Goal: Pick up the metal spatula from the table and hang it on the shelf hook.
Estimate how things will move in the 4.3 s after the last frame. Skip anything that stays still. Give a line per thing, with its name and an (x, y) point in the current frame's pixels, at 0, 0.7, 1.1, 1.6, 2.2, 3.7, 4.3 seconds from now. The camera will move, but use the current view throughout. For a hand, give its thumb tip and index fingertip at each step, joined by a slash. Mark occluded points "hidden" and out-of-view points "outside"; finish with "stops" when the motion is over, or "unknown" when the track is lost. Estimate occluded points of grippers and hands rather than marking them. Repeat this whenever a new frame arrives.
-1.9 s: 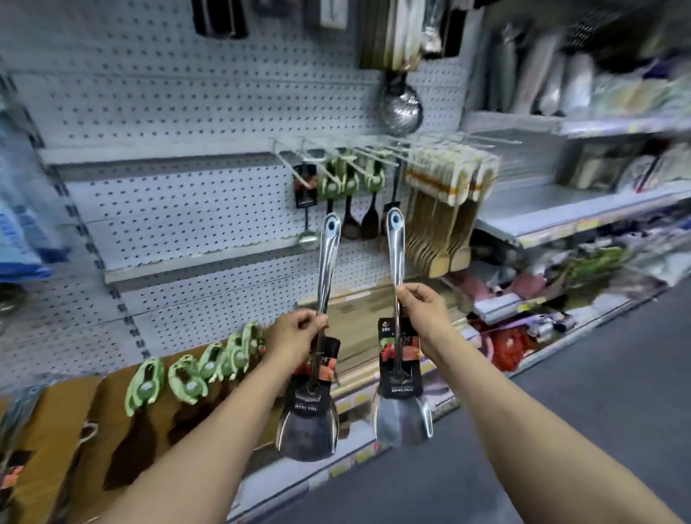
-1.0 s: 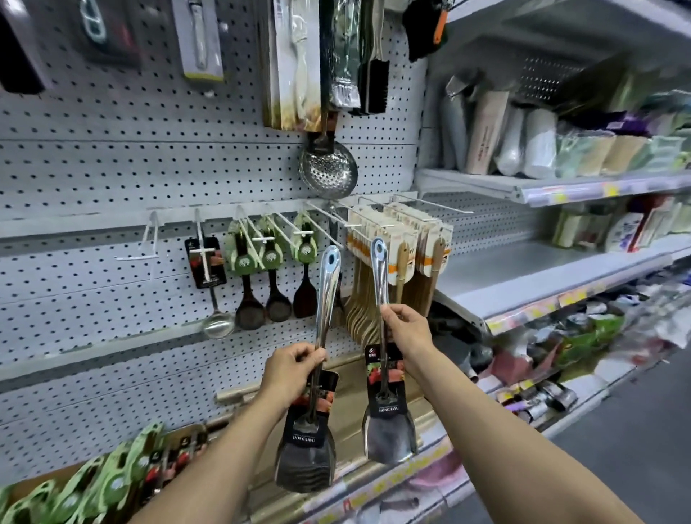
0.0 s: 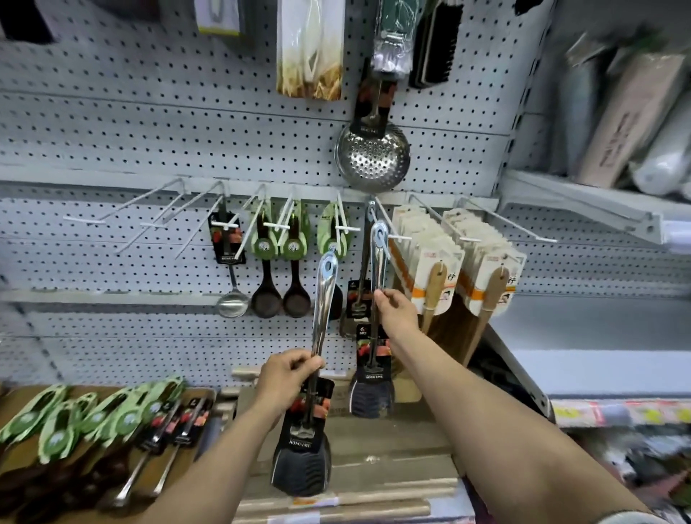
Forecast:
metal spatula with black label: (375, 330) (365, 301) (370, 287) hidden hidden hidden hidden
metal spatula with black label: (313, 384) (314, 362) (337, 394) (372, 406) (372, 372) (360, 300) (351, 326)
left hand: (322, 358)/(320, 370) (323, 344)/(321, 355) (344, 369)/(345, 378) (376, 378)/(377, 386) (373, 365)/(371, 367) (361, 313)/(356, 301) (251, 347)/(242, 301)
right hand: (374, 289)/(373, 293) (368, 272)/(371, 272) (355, 303)/(350, 306) (375, 310)/(378, 311) (380, 283)/(381, 287) (367, 264)/(375, 260) (320, 339)/(333, 299)

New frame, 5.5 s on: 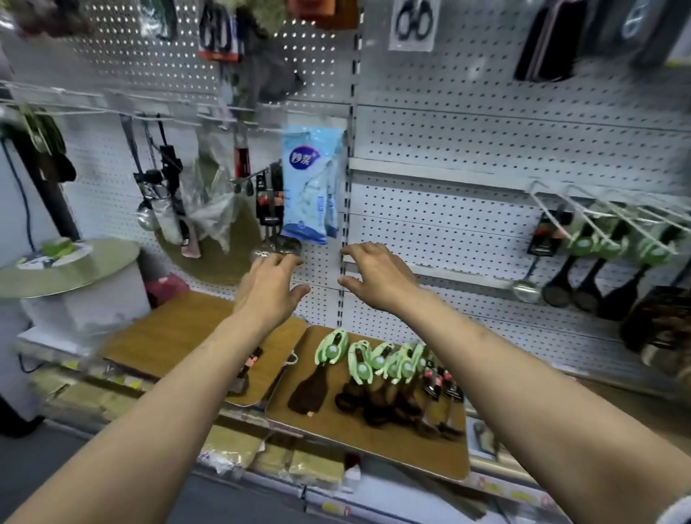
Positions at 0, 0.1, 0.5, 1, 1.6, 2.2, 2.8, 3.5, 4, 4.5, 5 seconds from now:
metal spatula with black label: hidden hidden (248, 352) (248, 352) (257, 349) (279, 364) (372, 407) outside outside outside outside
metal spatula with black label: hidden hidden (237, 347) (237, 347) (236, 346) (243, 357) (328, 393) (651, 408) outside outside outside
left hand: (309, 286)/(301, 259) (286, 277)/(278, 253) (252, 283)/(246, 272) (242, 325)/(241, 323) (244, 333)/(243, 334) (256, 337)/(254, 341) (347, 366)/(345, 371) (687, 387)/(674, 390) outside outside outside
right hand: (339, 277)/(344, 246) (312, 271)/(317, 244) (272, 281)/(278, 268) (258, 327)/(265, 335) (268, 327)/(268, 327) (292, 333)/(292, 338) (387, 366)/(380, 370) outside outside outside outside

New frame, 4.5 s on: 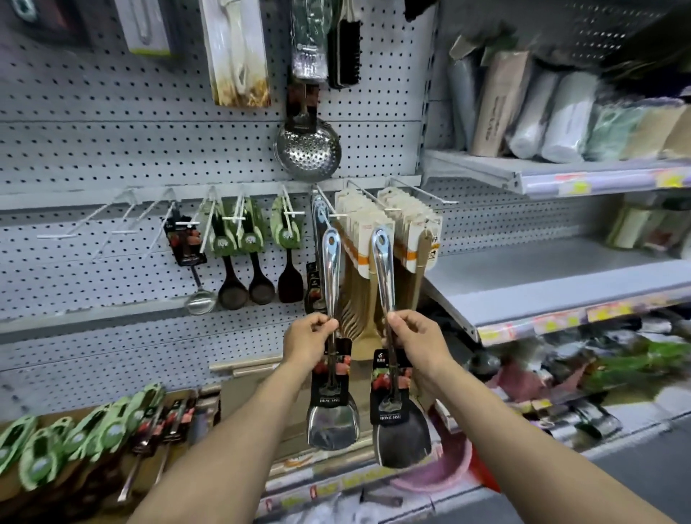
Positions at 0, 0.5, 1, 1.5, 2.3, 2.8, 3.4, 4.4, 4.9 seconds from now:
metal spatula with black label: (392, 354) (385, 330) (381, 327) (381, 320) (369, 315) (378, 310) (350, 325) (329, 289) (325, 285)
metal spatula with black label: (331, 346) (338, 339) (341, 330) (340, 320) (330, 310) (327, 286) (334, 276) hidden hidden
left hand: (337, 320)/(334, 328) (341, 323)/(343, 329) (343, 319)/(344, 326) (341, 311)/(343, 318) (333, 300)/(335, 306) (329, 282)/(327, 288) (342, 253)/(337, 255) (331, 243)/(326, 241) (332, 246)/(325, 244)
right hand: (389, 313)/(382, 324) (381, 293)/(375, 304) (377, 292)/(373, 303) (377, 287)/(373, 298) (366, 286)/(360, 295) (375, 281)/(370, 290) (348, 301)/(344, 310) (330, 279)/(324, 285) (329, 278)/(324, 280)

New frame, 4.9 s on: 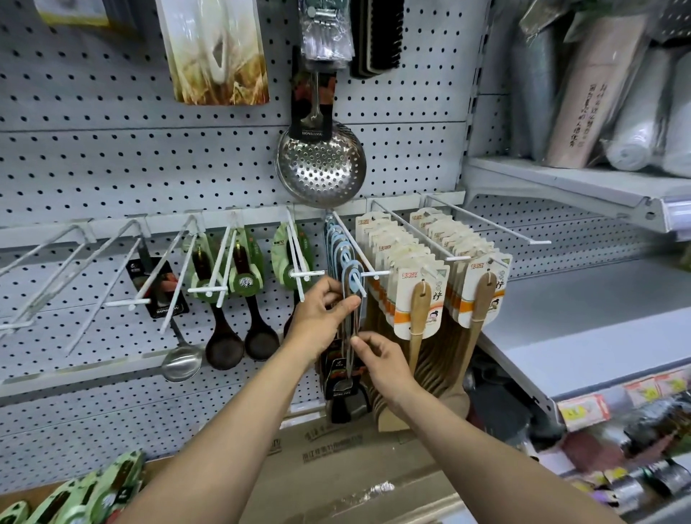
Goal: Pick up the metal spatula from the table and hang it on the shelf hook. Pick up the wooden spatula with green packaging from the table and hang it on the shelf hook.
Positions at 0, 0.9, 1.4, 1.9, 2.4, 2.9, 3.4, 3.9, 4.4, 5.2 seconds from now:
metal spatula with black label: (349, 351) (350, 454) hidden hidden hidden hidden hidden hidden hidden hidden
left hand: (358, 299)/(349, 297) (243, 493)/(212, 413) outside outside outside outside outside outside outside outside
right hand: (353, 339)/(346, 342) (303, 444)/(315, 371) outside outside outside outside outside outside outside outside

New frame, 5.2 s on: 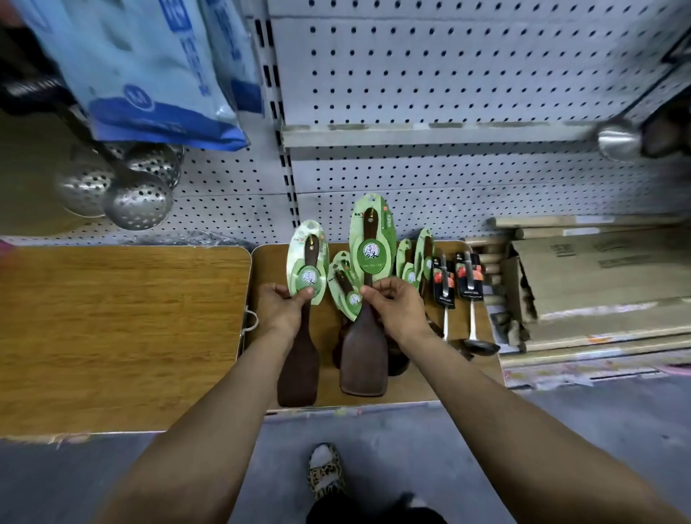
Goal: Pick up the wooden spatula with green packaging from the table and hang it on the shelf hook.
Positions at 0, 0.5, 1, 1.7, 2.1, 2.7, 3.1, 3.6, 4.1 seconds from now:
wooden spatula with green packaging: (368, 294) (602, 320) outside outside outside outside outside outside outside
wooden spatula with green packaging: (303, 313) (469, 323) outside outside outside outside outside outside outside
left hand: (314, 288)/(289, 290) (495, 293)/(456, 283) outside outside outside outside outside outside outside
right hand: (360, 288)/(370, 293) (576, 294)/(600, 268) outside outside outside outside outside outside outside

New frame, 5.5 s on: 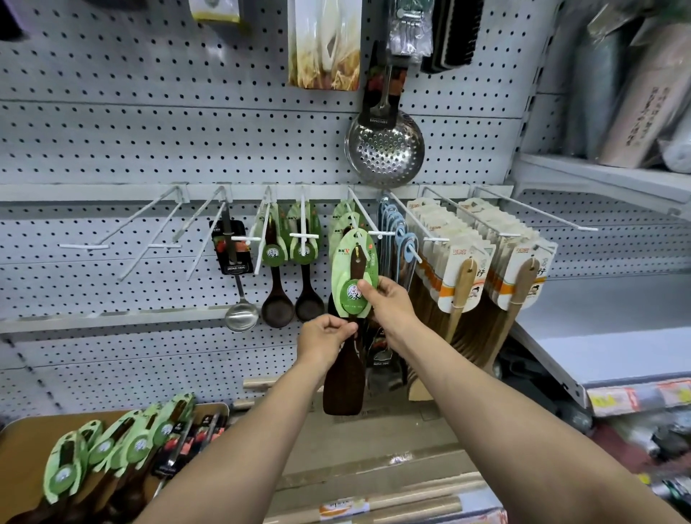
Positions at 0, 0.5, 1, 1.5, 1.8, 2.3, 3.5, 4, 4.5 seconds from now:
wooden spatula with green packaging: (350, 321) (351, 303) (353, 302) (347, 303) (347, 303) (347, 303) hidden hidden hidden
left hand: (355, 327)/(350, 330) (354, 316)/(348, 317) (333, 327)/(321, 312) (132, 417)/(113, 356) outside outside (68, 475)/(66, 473) (90, 467)/(90, 466) (130, 461)/(126, 470)
right hand: (358, 284)/(356, 282) (357, 278)/(359, 275) (348, 307)/(366, 301) (226, 390)/(243, 321) (1, 434)/(41, 333) outside (132, 465)/(148, 470) (127, 463)/(139, 470) (145, 465)/(148, 465)

